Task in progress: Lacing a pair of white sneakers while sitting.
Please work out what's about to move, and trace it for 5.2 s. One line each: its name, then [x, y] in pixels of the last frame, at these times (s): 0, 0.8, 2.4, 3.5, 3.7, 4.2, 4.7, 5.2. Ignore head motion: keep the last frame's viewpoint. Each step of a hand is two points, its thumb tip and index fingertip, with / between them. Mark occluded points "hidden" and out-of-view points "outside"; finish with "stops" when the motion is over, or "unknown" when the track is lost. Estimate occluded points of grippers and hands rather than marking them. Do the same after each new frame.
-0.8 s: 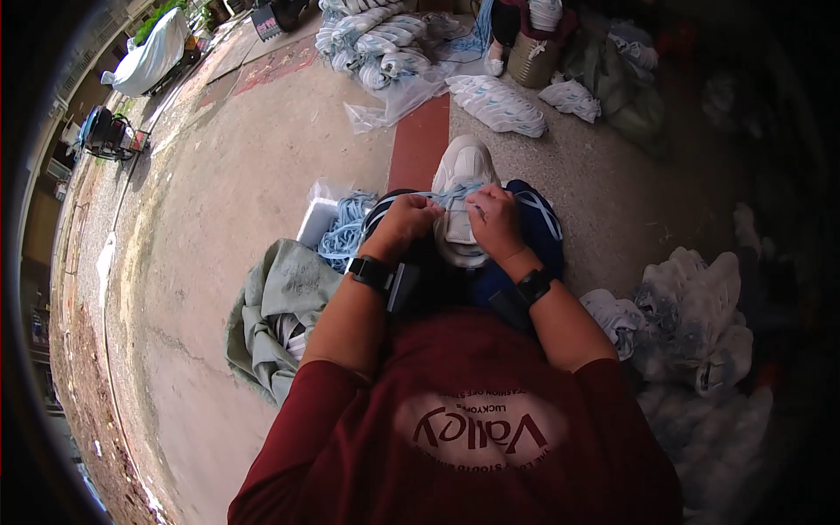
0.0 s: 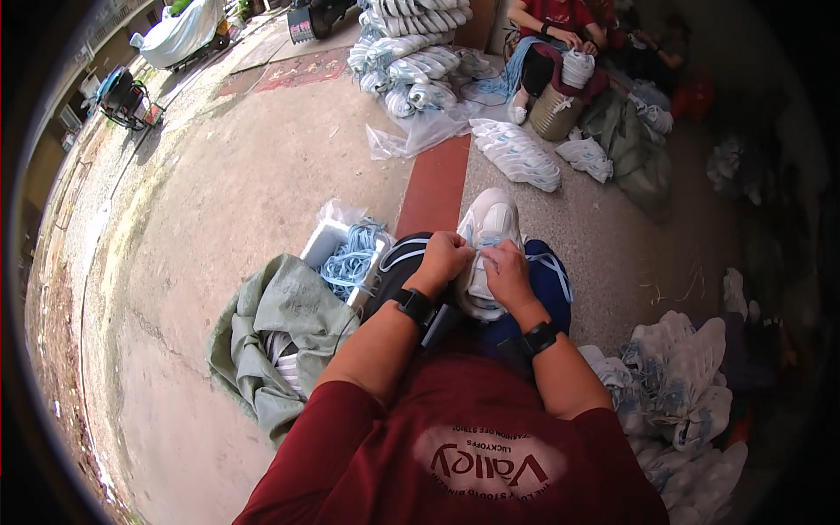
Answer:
light blue shoelace: [488, 244] [481, 241] [490, 244] [499, 248] [501, 249] [504, 251] [497, 249] [494, 246]
left hand: [470, 251]/[467, 257] [473, 259]/[468, 260] [477, 268]/[474, 264] [477, 261]/[477, 262] [476, 263]/[478, 261] [489, 269]/[492, 266] [512, 312]/[517, 309] [501, 326]/[502, 323]
right hand: [487, 262]/[482, 252] [481, 258]/[481, 257] [503, 264]/[508, 262] [527, 271]/[525, 269] [528, 271]/[527, 268] [527, 271]/[526, 267] [511, 266]/[511, 268] [510, 267]/[511, 268]

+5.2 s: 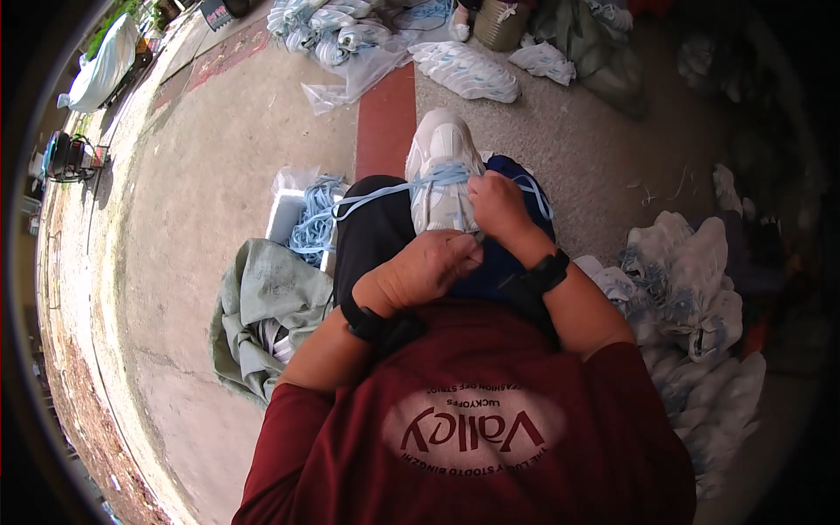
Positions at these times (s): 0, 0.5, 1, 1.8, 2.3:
left hand: [472, 265]/[472, 262] [468, 266]/[469, 264] [433, 206]/[432, 200] [409, 180]/[404, 181] [354, 166]/[353, 178]
right hand: [473, 194]/[475, 194] [468, 203]/[467, 201] [463, 193]/[464, 192] [475, 232]/[466, 222] [546, 181]/[552, 185]

